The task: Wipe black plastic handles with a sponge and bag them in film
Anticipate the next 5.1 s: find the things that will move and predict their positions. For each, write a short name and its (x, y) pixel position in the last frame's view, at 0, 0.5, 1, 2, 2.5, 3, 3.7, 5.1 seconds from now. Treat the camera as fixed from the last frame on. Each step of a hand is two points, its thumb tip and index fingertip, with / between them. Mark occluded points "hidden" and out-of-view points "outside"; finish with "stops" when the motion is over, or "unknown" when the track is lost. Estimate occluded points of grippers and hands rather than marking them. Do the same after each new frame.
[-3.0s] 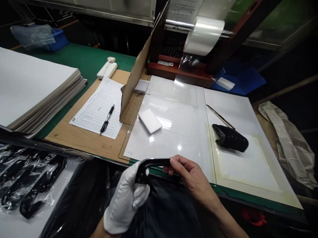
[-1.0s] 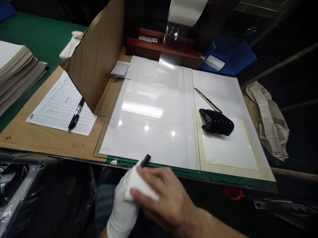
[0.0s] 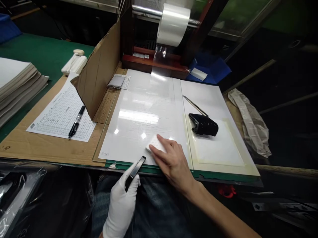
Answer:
white sponge: (157, 145) (138, 163) (146, 156) (150, 180) (156, 173) (146, 158) (148, 152) (142, 166)
curved black plastic handle: (135, 171) (128, 175) (131, 168) (132, 175) (132, 179) (132, 182) (133, 177) (124, 185)
left hand: (137, 174)/(136, 164) (113, 160)/(132, 151) (121, 162)/(134, 153) unknown
right hand: (152, 159)/(146, 150) (145, 169)/(134, 163) (150, 165)/(140, 154) (158, 191)/(141, 174) (155, 185)/(145, 166) (148, 172)/(138, 161) (149, 170)/(140, 158) (139, 194)/(124, 184)

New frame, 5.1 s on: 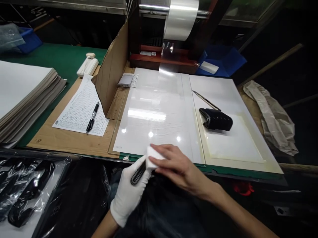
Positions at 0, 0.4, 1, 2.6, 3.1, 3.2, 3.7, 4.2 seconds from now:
white sponge: (154, 158) (136, 170) (136, 134) hidden (136, 111) stops
curved black plastic handle: (139, 173) (134, 172) (128, 171) hidden hidden hidden (168, 142) (148, 133)
right hand: (154, 179)/(140, 170) (147, 178)/(134, 169) (133, 145)/(128, 134) (251, 175)/(241, 169) unknown

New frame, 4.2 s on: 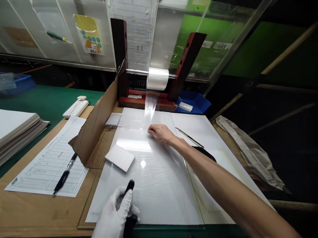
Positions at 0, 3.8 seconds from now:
curved black plastic handle: (129, 202) (160, 174)
roll of clear plastic film: (158, 79) (162, 84)

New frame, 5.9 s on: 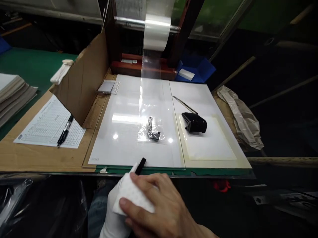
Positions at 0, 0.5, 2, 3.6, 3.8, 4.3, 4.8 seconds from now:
white sponge: (131, 196) (135, 179) (146, 168) (158, 194) (161, 190) (156, 156) (154, 158)
curved black plastic handle: (140, 167) hidden (131, 186) hidden (141, 189) (138, 179) (138, 181)
right hand: (144, 188)/(136, 176) (144, 181)/(137, 174) (148, 180)/(136, 174) (160, 187)/(146, 173) (165, 184)/(150, 170) (152, 175)/(145, 159) (156, 170)/(144, 161)

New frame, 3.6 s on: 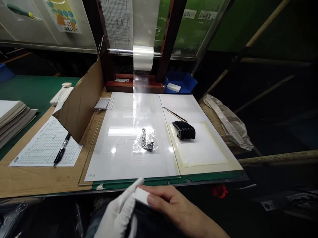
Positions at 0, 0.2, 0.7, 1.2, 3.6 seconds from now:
white sponge: (143, 197) (146, 193) (147, 165) (147, 169) (109, 195)
curved black plastic handle: hidden (135, 200) (133, 191) (133, 194) (111, 214)
left hand: (134, 190)/(136, 178) (136, 192)/(133, 176) (133, 177)/(141, 186) (137, 183)/(138, 200) (122, 193)/(127, 186)
right hand: (150, 194)/(139, 183) (154, 191)/(142, 180) (145, 185)/(137, 170) (150, 181)/(138, 172) (119, 208)/(105, 198)

